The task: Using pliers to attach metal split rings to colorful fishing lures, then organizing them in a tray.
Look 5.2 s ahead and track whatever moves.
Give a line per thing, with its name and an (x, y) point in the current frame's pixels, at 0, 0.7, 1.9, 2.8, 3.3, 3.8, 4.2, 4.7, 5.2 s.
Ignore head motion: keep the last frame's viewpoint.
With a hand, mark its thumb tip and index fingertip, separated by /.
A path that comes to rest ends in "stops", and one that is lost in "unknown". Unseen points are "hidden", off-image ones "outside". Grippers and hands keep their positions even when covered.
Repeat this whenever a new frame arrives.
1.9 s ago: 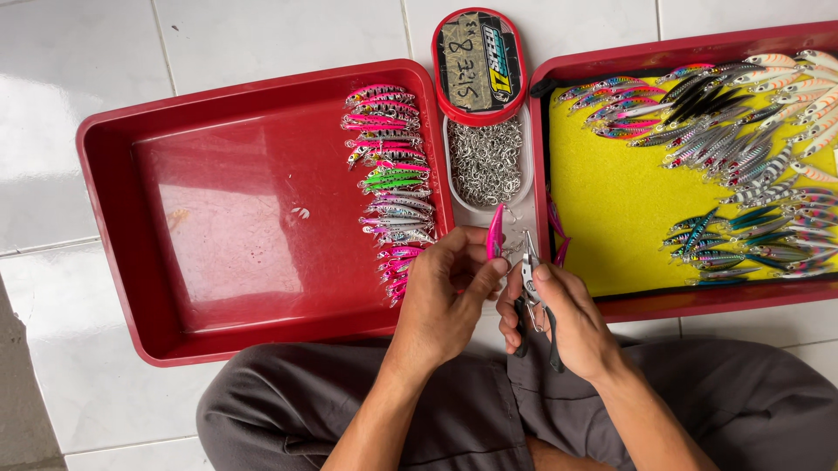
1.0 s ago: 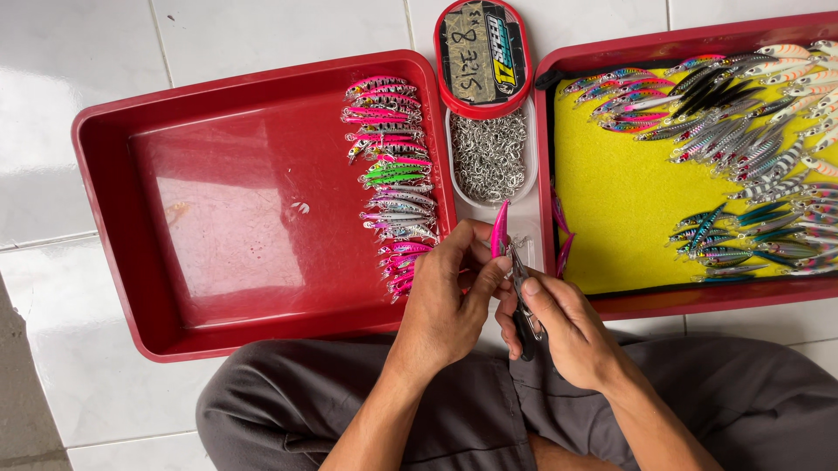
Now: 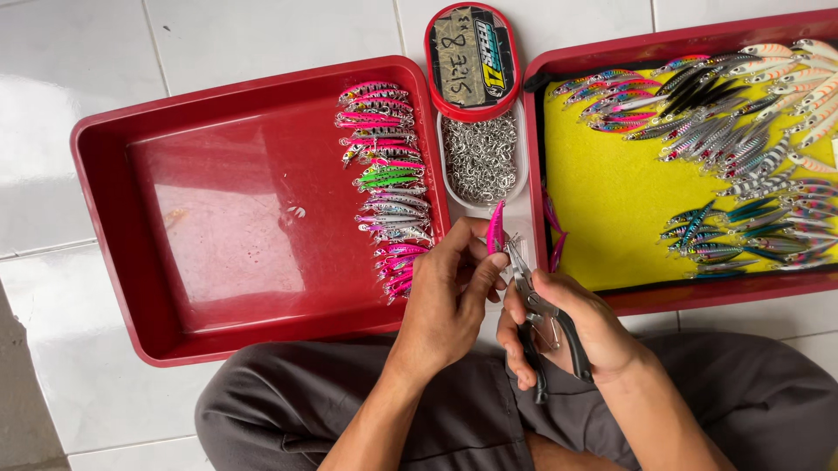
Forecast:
metal pliers with black handles: (528, 293) (516, 266) (508, 262) (573, 235) (603, 231) (583, 244) (553, 248) (490, 246) (512, 251)
pink fishing lure: (557, 253) (557, 253) (557, 253) (557, 253) (557, 253) (565, 263) (383, 208) (403, 208) (420, 221)
left hand: (504, 255)/(503, 244) (500, 250)/(493, 253) (497, 251)/(498, 246) (389, 295)/(401, 285) (378, 287)/(391, 274) (443, 238)/(433, 239) (392, 208)/(409, 193) (415, 209)/(431, 195) (442, 217)/(450, 216)
right hand: (535, 276)/(522, 320) (521, 275)/(519, 321) (512, 265)/(507, 293) (564, 243)/(559, 243) (586, 235)/(591, 227) (565, 252)/(579, 235) (540, 266)/(551, 230) (492, 260)/(496, 239) (509, 257)/(518, 246)

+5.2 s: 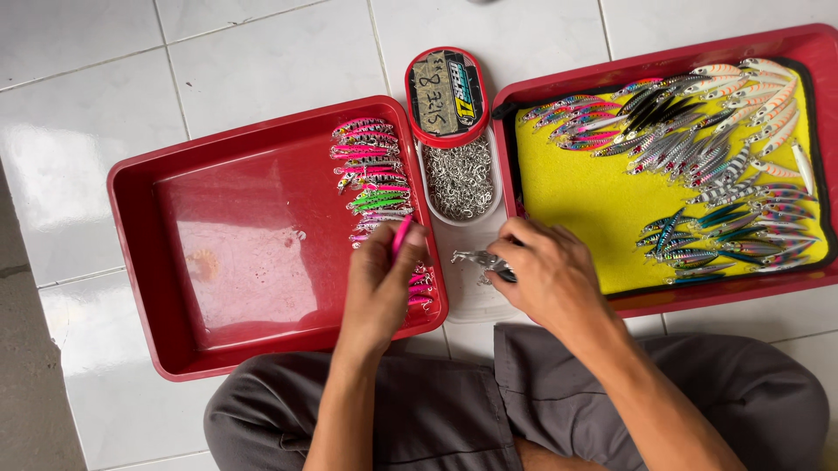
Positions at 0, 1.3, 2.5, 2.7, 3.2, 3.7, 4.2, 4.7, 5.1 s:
metal pliers with black handles: (492, 263) (530, 270) (534, 302) (551, 294) (541, 289) (545, 281) (498, 280) (481, 292) (481, 294)
pink fishing lure: (401, 237) (431, 252) (456, 261) (453, 258) (454, 260) (455, 257) (431, 246) stops
small silver fishing hook: (458, 256) (477, 270) (497, 277) (497, 279) (495, 282) (493, 279) (473, 258) (478, 257) (482, 256)
left hand: (420, 232)/(429, 232) (473, 262)/(462, 234) (503, 282)/(492, 250) (500, 280)/(488, 244) (502, 283)/(481, 239) (496, 277)/(469, 233) (463, 253)/(438, 224) stops
right hand: (490, 268)/(497, 257) (488, 290)/(500, 271) (509, 263)/(511, 283) (508, 263)/(522, 279) (499, 266)/(511, 279) (502, 266)/(524, 276) (496, 282)/(478, 287) (480, 289)/(453, 303) (483, 293)/(454, 307)

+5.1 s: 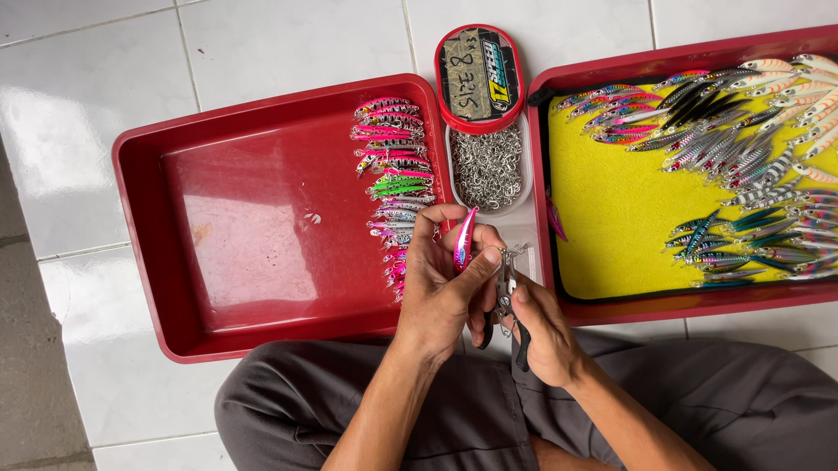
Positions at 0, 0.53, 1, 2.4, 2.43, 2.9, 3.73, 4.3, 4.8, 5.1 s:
metal pliers with black handles: (507, 290) (509, 289) (509, 290) (516, 277) (516, 277) (518, 273) (535, 285) (522, 256) (528, 287) (522, 256)
pink fishing lure: (465, 238) (466, 239) (465, 239) (480, 247) stops
left hand: (497, 248)/(466, 213) (497, 248)/(466, 213) (498, 250)/(466, 213) (500, 245)/(512, 233) (500, 245)/(513, 232) (499, 248)/(515, 233) (490, 241)/(508, 232) (493, 249)/(506, 240) (489, 242)/(508, 224) (493, 246)/(509, 226)
right hand: (510, 290)/(476, 302) (512, 291)/(479, 307) (515, 286)/(480, 310) (522, 266)/(496, 301) (522, 265)/(495, 299) (524, 264)/(498, 293) (535, 264)/(521, 305) (524, 274)/(531, 288) (534, 266)/(509, 307) (525, 268)/(519, 266)

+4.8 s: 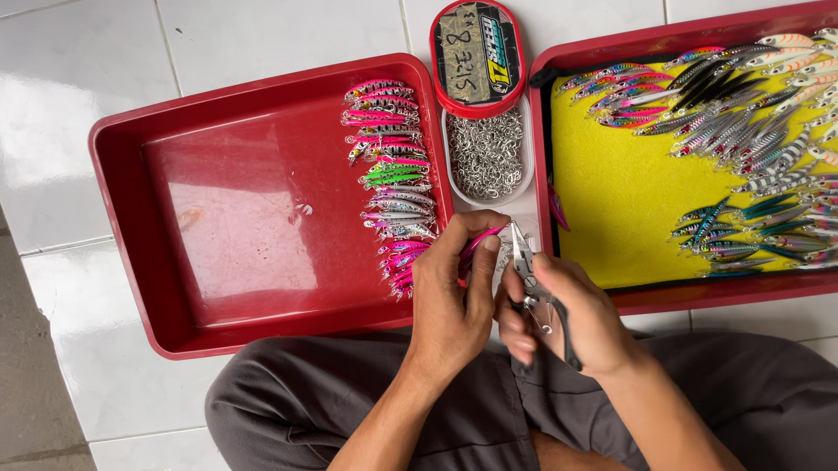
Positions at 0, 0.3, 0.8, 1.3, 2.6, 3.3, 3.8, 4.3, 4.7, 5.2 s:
metal pliers with black handles: (529, 280) (522, 247) (521, 245) (521, 241) (528, 278) (541, 282) (529, 277) (548, 286) (575, 292) (550, 264)
pink fishing lure: (478, 243) (483, 243) (479, 249) (478, 247) (442, 223) (447, 230) (456, 232) (457, 239) (482, 257) (471, 251)
small silver fishing hook: hidden hidden hidden hidden hidden hidden hidden (493, 284) (516, 289) (512, 280)
left hand: (488, 235)/(508, 216) (492, 238)/(509, 217) (492, 242)/(500, 232) (493, 235)/(506, 230) (448, 218)/(454, 186) (469, 227)/(454, 195) (480, 238)/(460, 196) (474, 241)/(461, 204) (510, 280)/(505, 216) (508, 271)/(493, 208)
right hand: (535, 258)/(509, 301) (526, 260)/(519, 258) (527, 262)/(529, 268) (531, 255)/(525, 269) (534, 303)/(541, 265) (529, 298)/(535, 277) (526, 297)/(537, 271) (531, 304)/(533, 286) (565, 314)/(552, 289) (537, 284)/(524, 275)

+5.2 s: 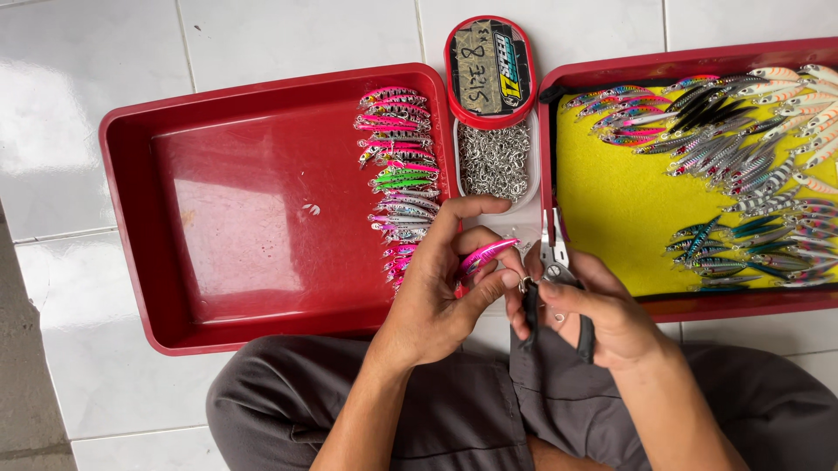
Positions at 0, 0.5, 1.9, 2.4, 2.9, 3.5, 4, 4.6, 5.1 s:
metal pliers with black handles: (557, 272) (585, 272) (593, 270) (577, 267) (525, 294) (525, 295) (532, 265) (516, 269) (511, 272)
pink fishing lure: (484, 255) (484, 245) (500, 253) (492, 246) (482, 239) (476, 237) (481, 233) (485, 226) (487, 229)
small silver fishing hook: (524, 284) (519, 270) (532, 269) (526, 264) (508, 252) (512, 248) (515, 218) hidden hidden
left hand: (521, 275)/(508, 215) (501, 253)/(507, 213) (536, 273)/(524, 226) (528, 267)/(502, 218) (507, 260)/(487, 212) (507, 259)/(483, 218) (491, 244)/(496, 222) (502, 256)/(494, 236) (505, 257)/(497, 242)
right hand: (544, 290)/(530, 282) (539, 273)/(563, 270) (550, 276)/(567, 270) (554, 283)/(544, 272) (528, 303)/(508, 322) (533, 298)/(510, 323) (532, 252)/(508, 278) (514, 266)/(501, 298) (511, 268)/(501, 307)

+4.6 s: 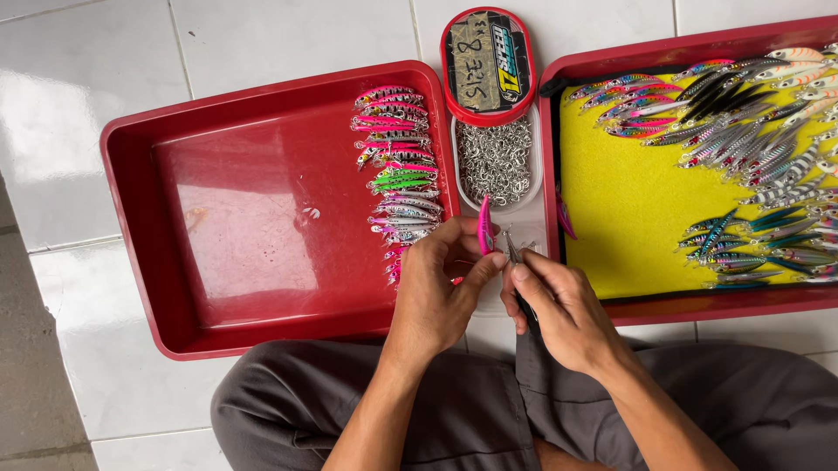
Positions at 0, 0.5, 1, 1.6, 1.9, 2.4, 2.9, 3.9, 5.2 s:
metal pliers with black handles: (517, 270) (512, 274) (516, 280) (517, 269) (532, 292) (532, 289) (526, 289) (515, 258) (661, 219)
left hand: (502, 257)/(494, 237) (505, 258)/(497, 243) (504, 261)/(497, 252) (514, 258)/(506, 254) (514, 260)/(506, 248) (512, 256)/(504, 245) (504, 254)/(505, 229) (506, 253)/(508, 233) (386, 281)/(400, 286)
right hand: (516, 267)/(503, 300) (512, 269)/(503, 309) (512, 274)/(508, 317) (514, 279)/(521, 296) (538, 276)/(523, 319) (536, 267)/(525, 317) (527, 263)/(505, 316) (519, 269)/(522, 279) (635, 222)/(624, 217)

